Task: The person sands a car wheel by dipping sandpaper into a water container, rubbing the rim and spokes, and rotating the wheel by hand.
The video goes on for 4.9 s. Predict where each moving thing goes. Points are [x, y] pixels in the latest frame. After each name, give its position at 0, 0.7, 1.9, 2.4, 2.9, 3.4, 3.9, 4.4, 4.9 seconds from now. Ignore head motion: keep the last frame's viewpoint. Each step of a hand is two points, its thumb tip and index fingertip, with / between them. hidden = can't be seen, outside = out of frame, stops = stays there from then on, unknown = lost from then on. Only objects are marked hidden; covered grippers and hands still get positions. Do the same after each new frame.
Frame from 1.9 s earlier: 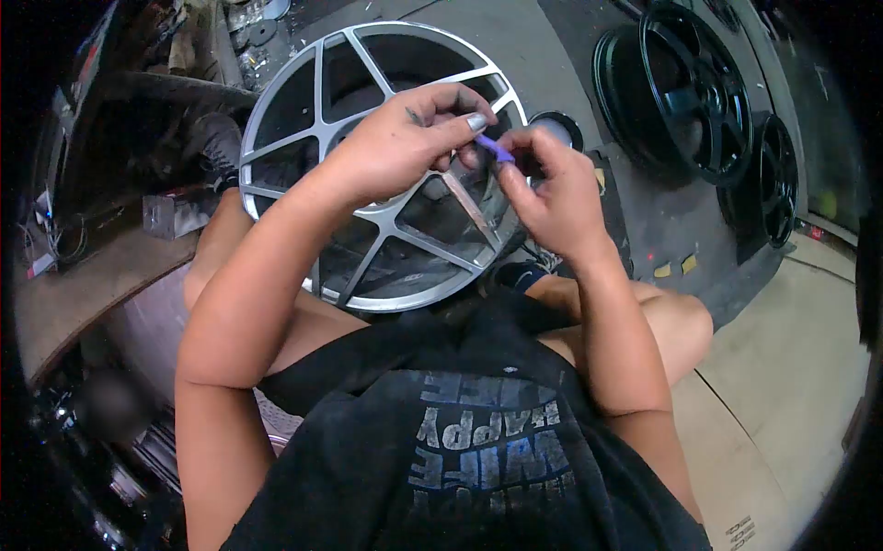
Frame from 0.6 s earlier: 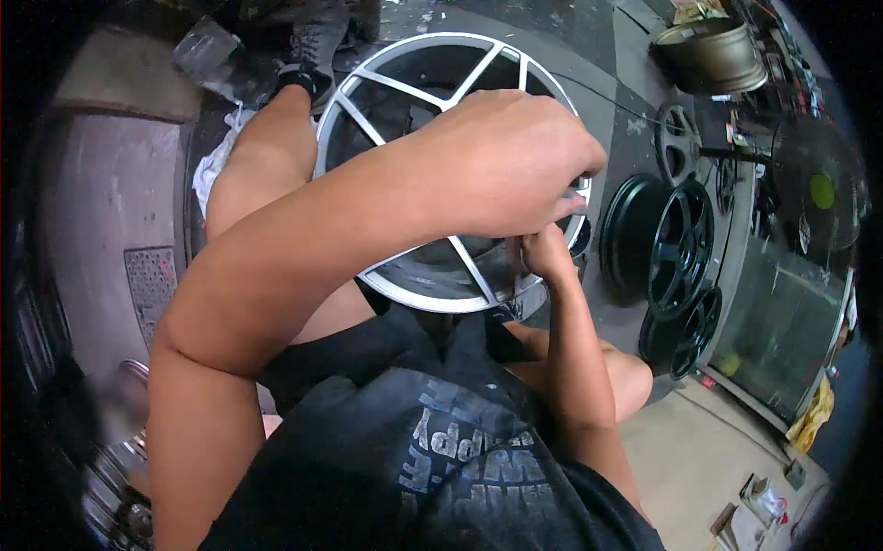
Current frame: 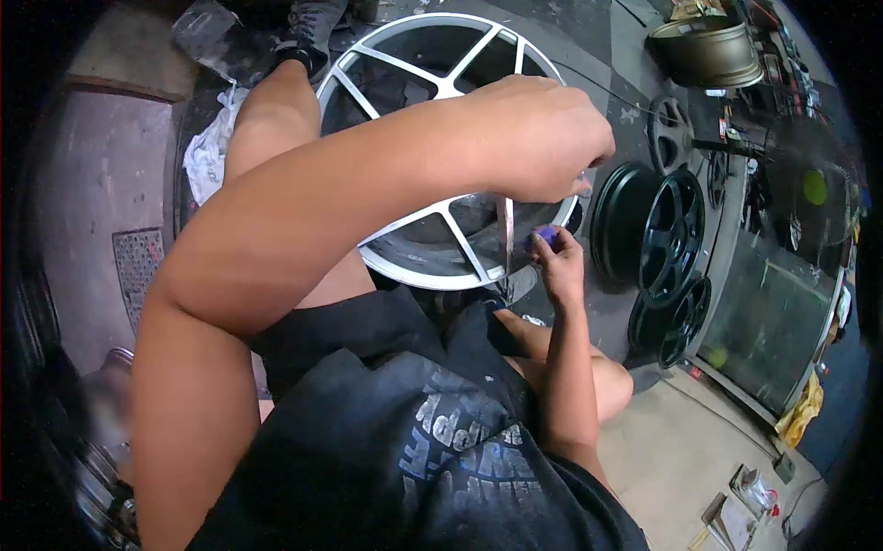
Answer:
purple sandpaper piece: [546, 238] [519, 202] hidden hidden hidden hidden [541, 193] hidden hidden
left hand: [573, 180]/[576, 154] [578, 176]/[579, 154] [558, 177]/[552, 163] [527, 170]/[545, 162] [534, 179]/[550, 166] [548, 181]/[559, 173] [534, 153]/[541, 142] [539, 179]/[538, 154] [509, 184]/[518, 166]
right hand: [533, 240]/[534, 233] [504, 206]/[516, 200] [498, 203]/[506, 201] [501, 229]/[500, 220] [498, 222]/[503, 216] [501, 204]/[509, 195] [525, 197]/[530, 188] [504, 208]/[506, 196] [503, 213]/[507, 207]

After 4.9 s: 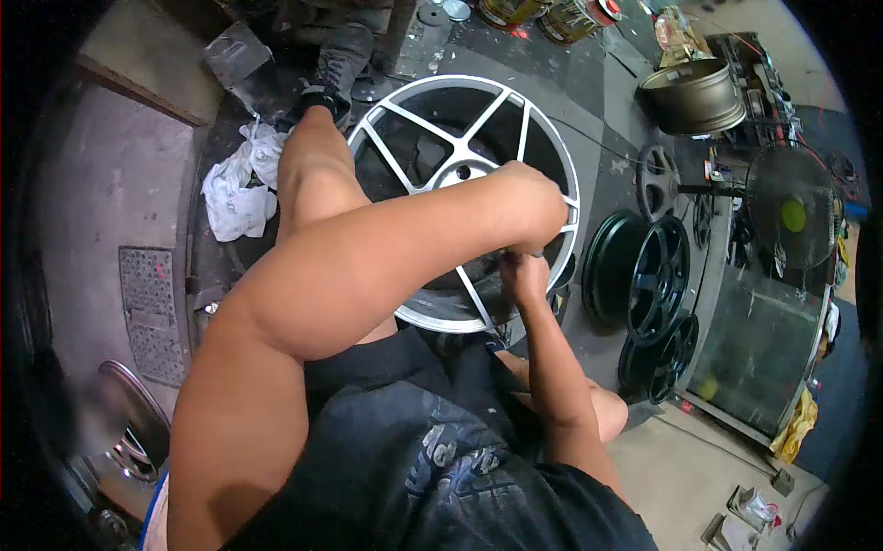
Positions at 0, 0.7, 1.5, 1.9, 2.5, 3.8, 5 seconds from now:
left hand: [522, 241]/[528, 225] [515, 260]/[533, 241] [533, 249]/[533, 230] [533, 224]/[540, 214] [509, 236]/[521, 224] [531, 237]/[538, 226] [519, 241]/[530, 229]
right hand: [507, 263]/[510, 258] [508, 263]/[509, 259] [507, 259]/[508, 257] [505, 260]/[508, 257] [505, 290]/[510, 287] [508, 267]/[512, 261] [505, 273]/[505, 267]

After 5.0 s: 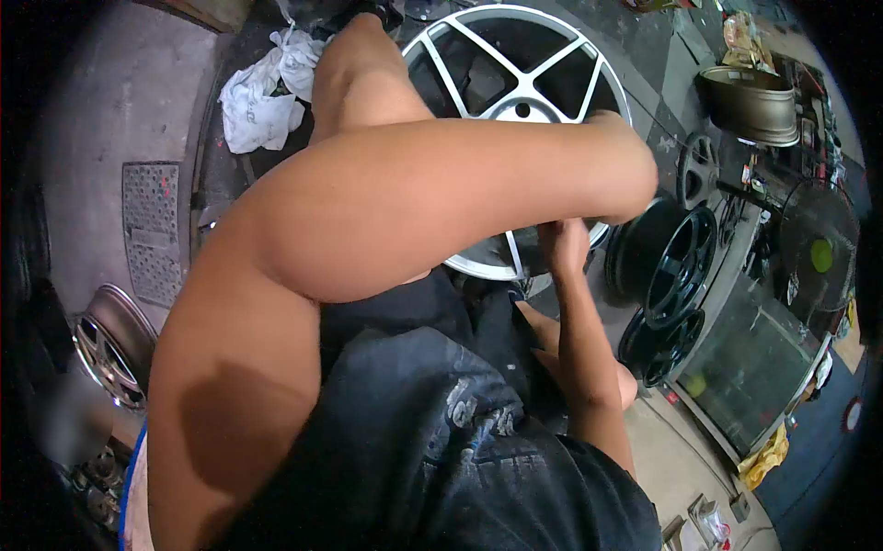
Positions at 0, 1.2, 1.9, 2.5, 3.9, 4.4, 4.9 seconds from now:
silver alloy car wheel: [512, 138] [512, 138] [512, 138] [507, 143] [568, 132] [572, 139] [562, 124]
purple sandpaper piece: hidden [547, 236] [648, 259] [621, 237] [593, 218] stops
left hand: [592, 199]/[603, 188] [593, 189]/[601, 157] [554, 194]/[572, 168] [533, 113]/[536, 67] [697, 92]/[703, 63] [706, 87]/[724, 76] [706, 98]/[722, 89]
right hand: [547, 224]/[548, 218] [551, 243]/[554, 231] [647, 257]/[653, 256] [621, 238]/[624, 228] [603, 215]/[596, 217] [567, 213]/[570, 214] [596, 217]/[598, 218]

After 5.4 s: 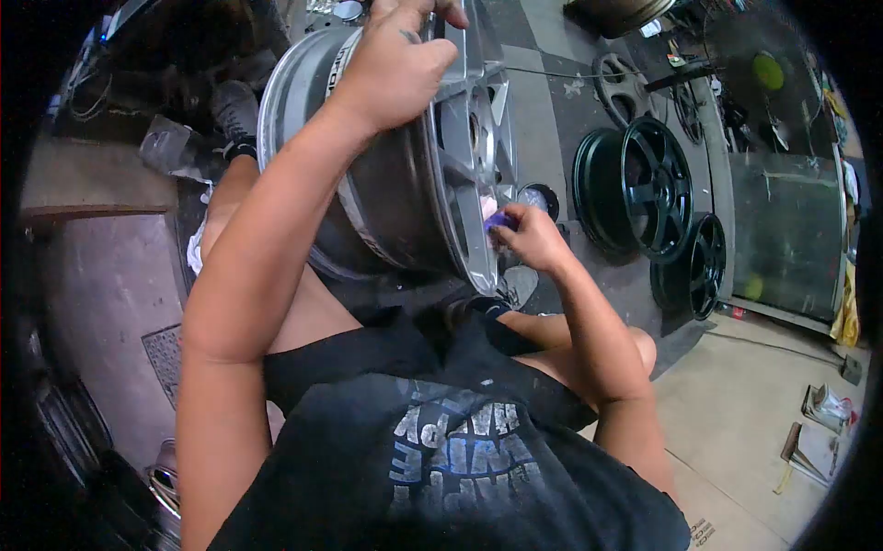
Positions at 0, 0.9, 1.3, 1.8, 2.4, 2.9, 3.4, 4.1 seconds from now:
silver alloy car wheel: [397, 149] [422, 153] [430, 160] [402, 157] [402, 169] [400, 164] [417, 176] [419, 176]
purple sandpaper piece: [498, 220] [500, 204] [498, 218] [493, 264] [503, 225] [490, 240] [495, 230] [512, 236]
left hand: [438, 50]/[446, 25] [476, 40]/[474, 13] [449, 48]/[448, 18] [451, 24]/outside [448, 25]/outside [456, 34]/[460, 5] [472, 55]/[484, 23] [478, 58]/[492, 34]
right hand: [498, 227]/[497, 221] [488, 210]/[498, 211] [480, 220]/[496, 221] [474, 252]/[489, 253] [506, 222]/[506, 219] [477, 237]/[490, 238] [484, 235]/[495, 237] [512, 249]/[513, 238]

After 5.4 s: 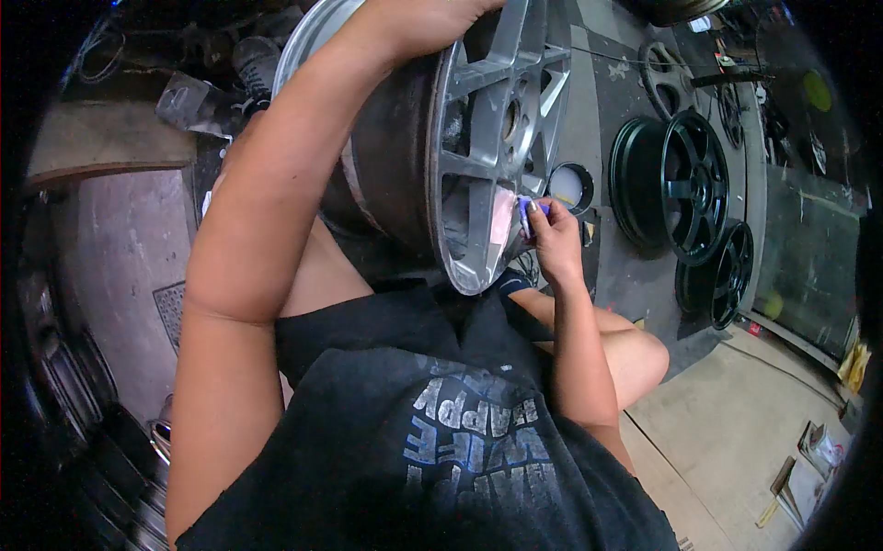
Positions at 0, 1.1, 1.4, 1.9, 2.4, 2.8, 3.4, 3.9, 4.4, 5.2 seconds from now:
purple sandpaper piece: [533, 214] [510, 225] [514, 208] [533, 220] [539, 215] [534, 213] [523, 214] [510, 205] [511, 222] [506, 243]
left hand: outside outside outside [475, 1]/outside outside outside outside [488, 5]/outside outside outside
right hand: [527, 205]/[525, 210] [495, 218]/[509, 221] [497, 205]/[512, 209] [531, 222]/[531, 209] [534, 215]/[529, 211] [529, 211]/[528, 210] [521, 207]/[522, 212] [500, 211]/[519, 216] [495, 215]/[514, 220] [495, 233]/[516, 240]

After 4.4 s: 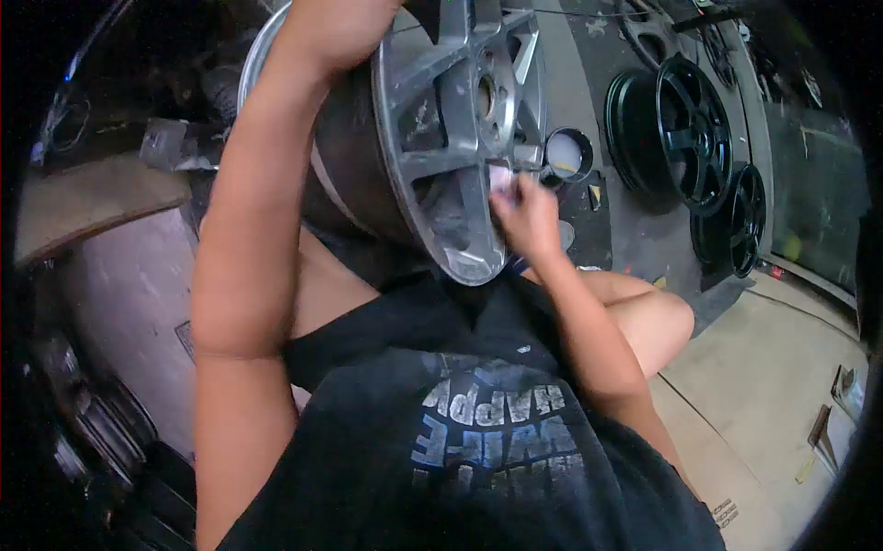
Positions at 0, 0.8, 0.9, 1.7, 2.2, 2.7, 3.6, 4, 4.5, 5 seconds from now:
silver alloy car wheel: [400, 129] [390, 118] [389, 121] [381, 132] [435, 107] [452, 105] [463, 109] [429, 113] [405, 111] [401, 122]
purple sandpaper piece: [509, 198] [508, 221] [512, 181] [508, 167] [501, 225] [494, 183] [509, 202] [512, 215] [505, 205] [501, 168]
right hand: [491, 194]/[512, 196] [495, 212]/[518, 216] [497, 188]/[519, 193] [497, 173]/[519, 177] [497, 213]/[515, 214] [498, 186]/[515, 183] [499, 197]/[518, 198] [498, 203]/[518, 207] [495, 202]/[518, 202] [492, 181]/[514, 181]

